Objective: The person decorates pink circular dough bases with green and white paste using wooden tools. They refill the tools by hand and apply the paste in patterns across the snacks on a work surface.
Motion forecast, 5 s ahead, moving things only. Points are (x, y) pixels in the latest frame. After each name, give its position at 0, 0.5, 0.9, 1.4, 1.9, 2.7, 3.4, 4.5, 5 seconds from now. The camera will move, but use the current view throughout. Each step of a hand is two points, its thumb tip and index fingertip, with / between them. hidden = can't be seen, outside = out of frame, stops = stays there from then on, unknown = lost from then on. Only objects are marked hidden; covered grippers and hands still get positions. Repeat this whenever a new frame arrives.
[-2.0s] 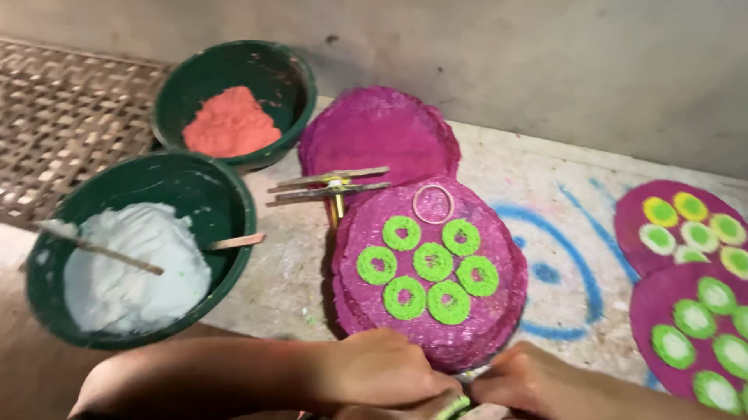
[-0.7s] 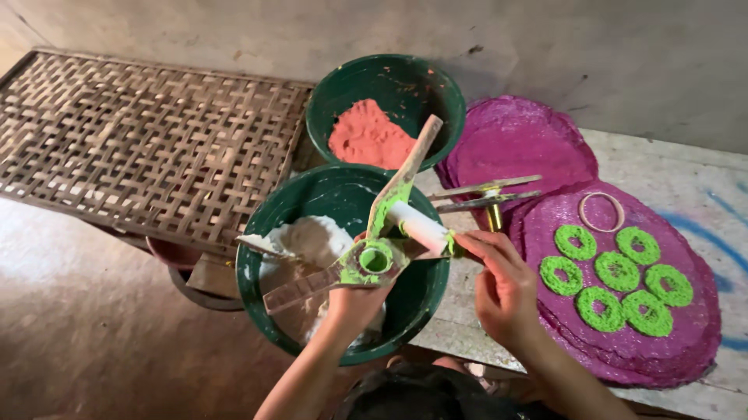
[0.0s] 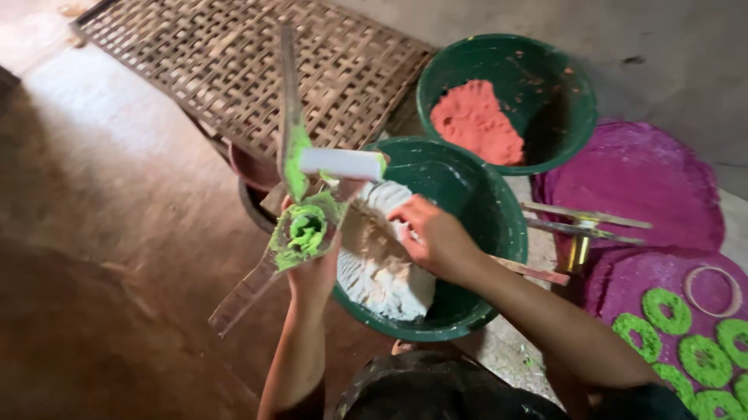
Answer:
wooden dough press with green-stained brass barrel: (304, 222) (290, 261) (303, 257) (311, 252) (322, 236) (378, 224) (381, 221) (333, 209) (351, 197)
flat wooden spatula stick: (376, 219) (373, 219) (384, 194) (381, 253) (474, 283) (448, 233) (438, 217) (417, 202) (405, 196)
left hand: (344, 223)/(314, 197) (319, 281)/(313, 269) (334, 273)/(329, 264) (341, 264)/(336, 256) (339, 238)/(332, 215) (409, 251)/(395, 212) (407, 236)/(388, 186) (361, 212)/(347, 186) (371, 211)/(350, 177)
right hand: (406, 232)/(397, 217) (398, 229)/(404, 220) (419, 211)/(415, 199) (423, 262)/(395, 247) (500, 285)/(478, 282) (517, 251)/(502, 240) (502, 231)/(494, 220) (470, 232)/(456, 209) (436, 240)/(424, 221)

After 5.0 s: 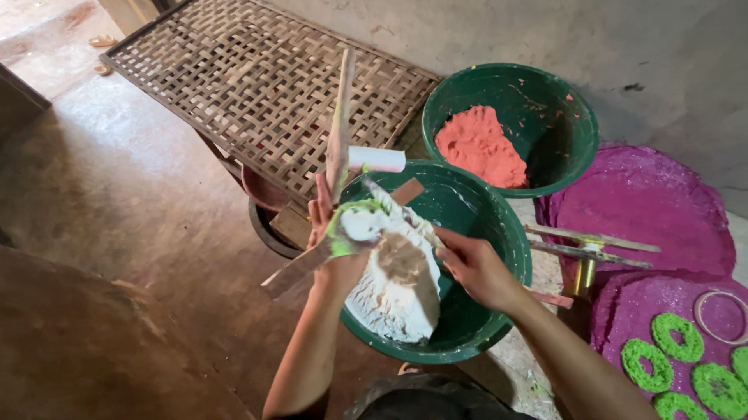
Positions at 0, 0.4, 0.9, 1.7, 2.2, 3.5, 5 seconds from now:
wooden dough press with green-stained brass barrel: (351, 217) (311, 197) (548, 314) outside outside outside (742, 345)
flat wooden spatula stick: (407, 216) (397, 278) (387, 258) stops
left hand: (371, 231)/(350, 198) (321, 195)/(318, 181) (511, 362)/(538, 336) outside (658, 291)/(645, 275) outside (669, 246)/(684, 267)
right hand: (434, 261)/(423, 241) (425, 305)/(411, 276) (679, 291)/(610, 215) outside outside outside outside

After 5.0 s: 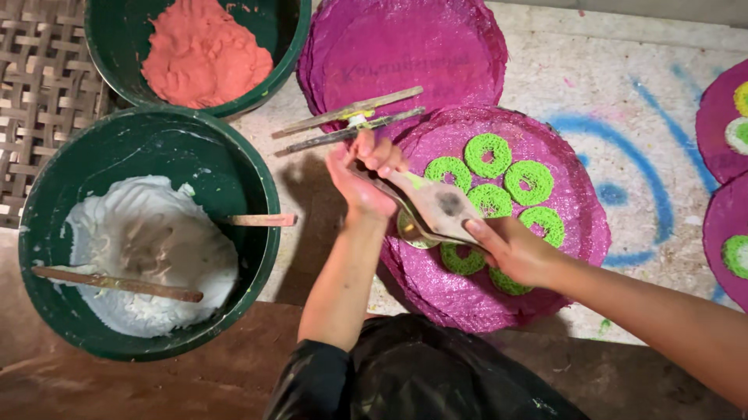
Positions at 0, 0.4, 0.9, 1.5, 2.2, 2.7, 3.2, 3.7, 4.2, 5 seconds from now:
wooden dough press with green-stained brass barrel: (437, 210) (514, 204) (599, 240) (621, 260) (473, 218) (455, 203) (481, 240) (489, 253) (506, 329) (265, 396)
thin white ring mould: (417, 229) (419, 230) (428, 247) (398, 253) stops
left hand: (342, 144)/(364, 160) (425, 226)/(406, 184) (447, 286)/(418, 220) (436, 299)/(389, 254) (402, 154)/(415, 150) (377, 138)/(384, 159) (399, 167)/(406, 190) (419, 184)/(424, 203) (533, 394)/(544, 350) (293, 384)/(308, 341)
right hand: (472, 222)/(484, 254) (557, 226)/(540, 244) (652, 294)/(571, 284) (677, 320)/(588, 297) (523, 219)/(516, 258) (486, 215)/(498, 236) (529, 250)/(529, 278) (527, 267)/(531, 277) (586, 392)/(583, 334) outside

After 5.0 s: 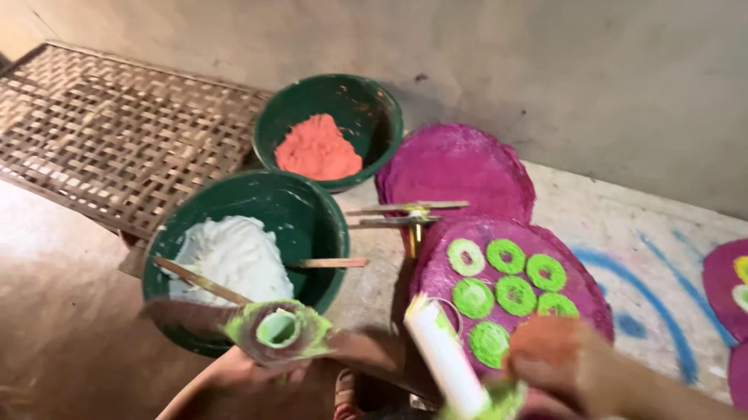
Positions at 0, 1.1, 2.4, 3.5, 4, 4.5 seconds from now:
wooden dough press with green-stained brass barrel: (339, 344) (126, 276) (66, 306) (69, 299) (121, 285) (139, 268)
flat wooden spatula stick: (203, 282) (203, 282) (203, 282) (206, 307) (227, 257) (193, 260)
left hand: (343, 366)/(359, 341) (156, 287)/(146, 258) (105, 310)/(64, 290) (108, 291)/(62, 287) (145, 291)/(121, 261) (153, 281)/(125, 240)
right hand: (520, 391)/(523, 371) (237, 239)/(209, 230) (235, 232)/(221, 218) (214, 300)/(188, 293) (170, 259)/(172, 261) (165, 264)/(171, 256)

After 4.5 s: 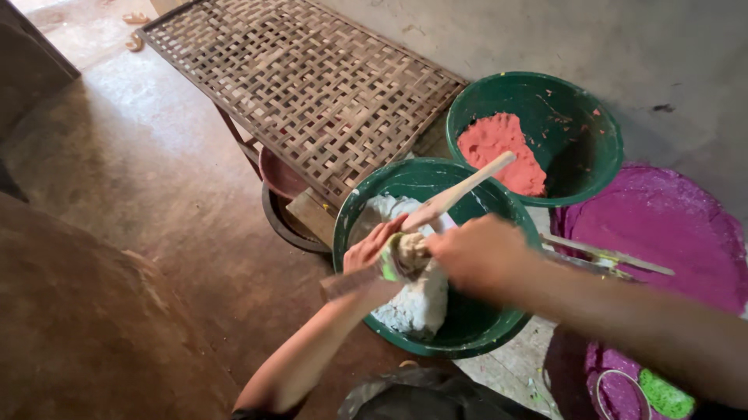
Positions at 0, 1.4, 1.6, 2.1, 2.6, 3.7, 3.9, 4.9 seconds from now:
wooden dough press with green-stained brass barrel: (401, 249) (402, 240) (419, 245) (415, 219) (406, 203) outside outside outside
flat wooden spatula stick: (421, 247) (472, 256) (443, 256) (433, 221) (436, 247) (399, 271) stops
left hand: (408, 265)/(398, 217) (424, 260)/(415, 209) (431, 262)/(434, 215) (425, 220)/(409, 187) (410, 208)/(399, 184) outside outside outside
right hand: (450, 263)/(450, 253) (528, 275)/(516, 260) (486, 274)/(482, 258) (467, 282)/(459, 241) (460, 287)/(455, 255) outside outside outside

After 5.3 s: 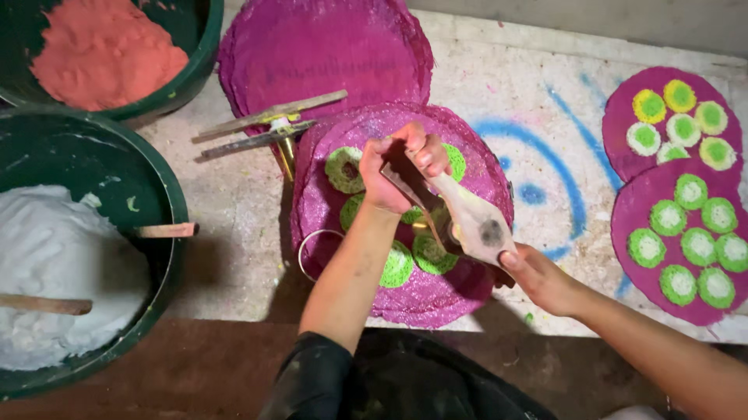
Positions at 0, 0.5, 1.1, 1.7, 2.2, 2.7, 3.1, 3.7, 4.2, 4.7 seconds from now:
wooden dough press with green-stained brass barrel: (467, 224) (439, 169) (445, 111) (429, 100) (479, 113) (469, 114) (492, 165) (472, 171) (565, 237) (534, 254)
thin white ring mould: (323, 255) (323, 255) (323, 255) (323, 255) (323, 255) (323, 255) (323, 255) (323, 255) (331, 245) (262, 245)
left hand: (385, 140)/(410, 147) (355, 93)/(372, 102) (349, 30)/(365, 31) (340, 23)/(359, 34) (394, 25)/(414, 37) (389, 30)/(413, 50) (416, 85)/(429, 98) (398, 70)/(426, 96) (321, 238)/(304, 225) (247, 248)/(239, 248)
right hand: (513, 248)/(497, 268) (478, 193)/(483, 228) (487, 131)/(470, 159) (462, 114)/(467, 150) (518, 125)/(517, 165) (502, 131)/(498, 154) (530, 180)/(530, 214) (505, 193)/(496, 190) (560, 268)/(574, 269) (526, 287)/(551, 290)

